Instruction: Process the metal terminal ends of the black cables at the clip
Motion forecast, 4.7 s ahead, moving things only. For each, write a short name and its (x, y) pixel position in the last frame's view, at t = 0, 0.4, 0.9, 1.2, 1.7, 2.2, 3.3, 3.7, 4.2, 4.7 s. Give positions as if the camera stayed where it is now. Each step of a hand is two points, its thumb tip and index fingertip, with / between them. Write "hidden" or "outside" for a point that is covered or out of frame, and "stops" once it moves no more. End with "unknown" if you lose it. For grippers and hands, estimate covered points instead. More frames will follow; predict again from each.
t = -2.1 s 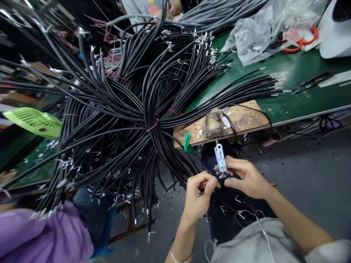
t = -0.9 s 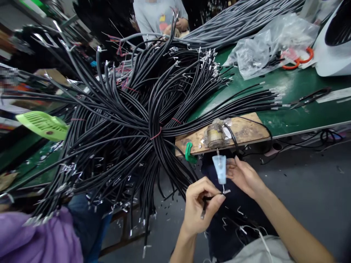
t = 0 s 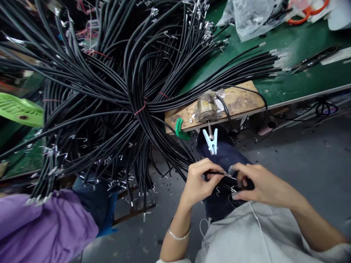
left hand: (221, 173)/(224, 174) (220, 184)/(229, 185) (220, 173)/(219, 176) (213, 167)/(209, 166) (218, 159)/(216, 161) (218, 167)/(218, 167) (212, 165)/(211, 171) (212, 165)/(217, 167) stops
right hand: (234, 193)/(230, 178) (227, 178)/(226, 166) (220, 167)/(220, 171) (215, 128)/(200, 138) (222, 124)/(209, 139) (218, 156)/(221, 162) (227, 149)/(229, 156) (221, 156)/(220, 165) (220, 155)/(218, 162) (222, 153)/(220, 161)

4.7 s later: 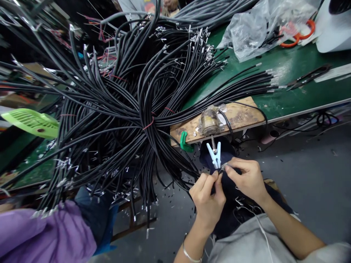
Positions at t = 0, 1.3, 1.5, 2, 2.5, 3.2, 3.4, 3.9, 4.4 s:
left hand: (217, 177)/(220, 178) (220, 177)/(221, 178) (219, 176)/(221, 177) (216, 174)/(221, 185) (218, 175)/(221, 188) (222, 186)/(220, 188) (215, 181)/(217, 187) (221, 188)/(228, 179) (214, 178)/(222, 179)
right hand: (225, 166)/(224, 174) (227, 170)/(228, 159) (226, 169)/(225, 159) (222, 170)/(221, 160) (217, 171)/(219, 179) (223, 173)/(227, 180) (221, 172)/(218, 168) (222, 182)/(222, 185) (215, 142)/(206, 152)

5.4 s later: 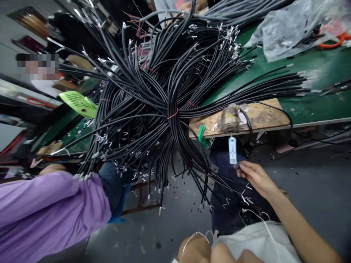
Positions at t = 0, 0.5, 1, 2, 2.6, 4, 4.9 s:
black cable bundle with red band: (173, 115) (173, 115) (173, 115) (173, 115) (171, 110) (130, 74) (145, 93)
right hand: (239, 165)/(237, 170) (238, 167)/(235, 169) (240, 166)/(237, 169) (241, 164)/(240, 170) (212, 120)/(202, 101) (230, 149)/(215, 139) (220, 184)/(215, 172)

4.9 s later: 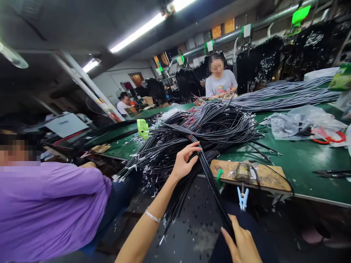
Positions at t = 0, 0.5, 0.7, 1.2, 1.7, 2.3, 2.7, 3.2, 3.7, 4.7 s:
black cable bundle with red band: (193, 139) (198, 148) (199, 153) (201, 156) (199, 156) stops
left hand: (198, 157)/(202, 150) (204, 178)/(210, 170) (215, 216)/(226, 209) outside unknown
right hand: (226, 230)/(222, 218) (238, 255)/(235, 238) (240, 260)/(239, 247) outside (238, 229)/(235, 234) (238, 221)/(237, 217) (247, 216)/(246, 218) (240, 213)/(248, 227) (242, 215)/(240, 222) (242, 220)/(242, 223)

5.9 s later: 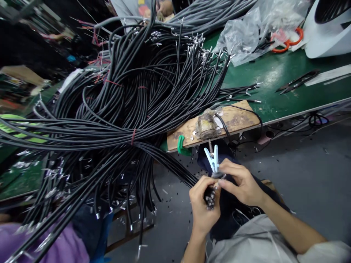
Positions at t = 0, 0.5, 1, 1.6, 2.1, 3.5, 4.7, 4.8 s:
left hand: (219, 184)/(221, 189) (222, 188)/(222, 194) (223, 186)/(220, 191) (224, 186)/(224, 186) (222, 185)/(222, 193) (224, 191)/(227, 194) (223, 185)/(222, 188) (222, 185)/(220, 189)
right hand: (221, 181)/(216, 177) (223, 184)/(229, 194) (223, 164)/(230, 171) (235, 185)/(234, 178) (226, 182)/(225, 181) (226, 178)/(223, 175) (222, 180)/(229, 182) (221, 169)/(230, 173)

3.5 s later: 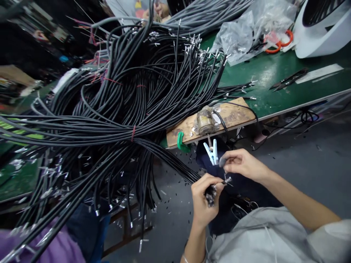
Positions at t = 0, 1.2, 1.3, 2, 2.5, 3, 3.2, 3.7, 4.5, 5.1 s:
left hand: (223, 183)/(226, 186) (222, 177)/(220, 180) (221, 177)/(219, 181) (217, 169)/(215, 174) (219, 179)/(225, 177) (217, 178)/(217, 179) (215, 177)/(219, 183) (215, 175)/(216, 192) (219, 175)/(221, 185) (216, 175)/(214, 177)
right hand: (224, 171)/(221, 168) (221, 171)/(228, 174) (220, 162)/(228, 165) (217, 138)/(209, 153) (230, 169)/(230, 168) (219, 166)/(220, 173) (218, 168)/(217, 173) (221, 175)/(218, 174) (223, 173)/(225, 182) (214, 142)/(205, 154)

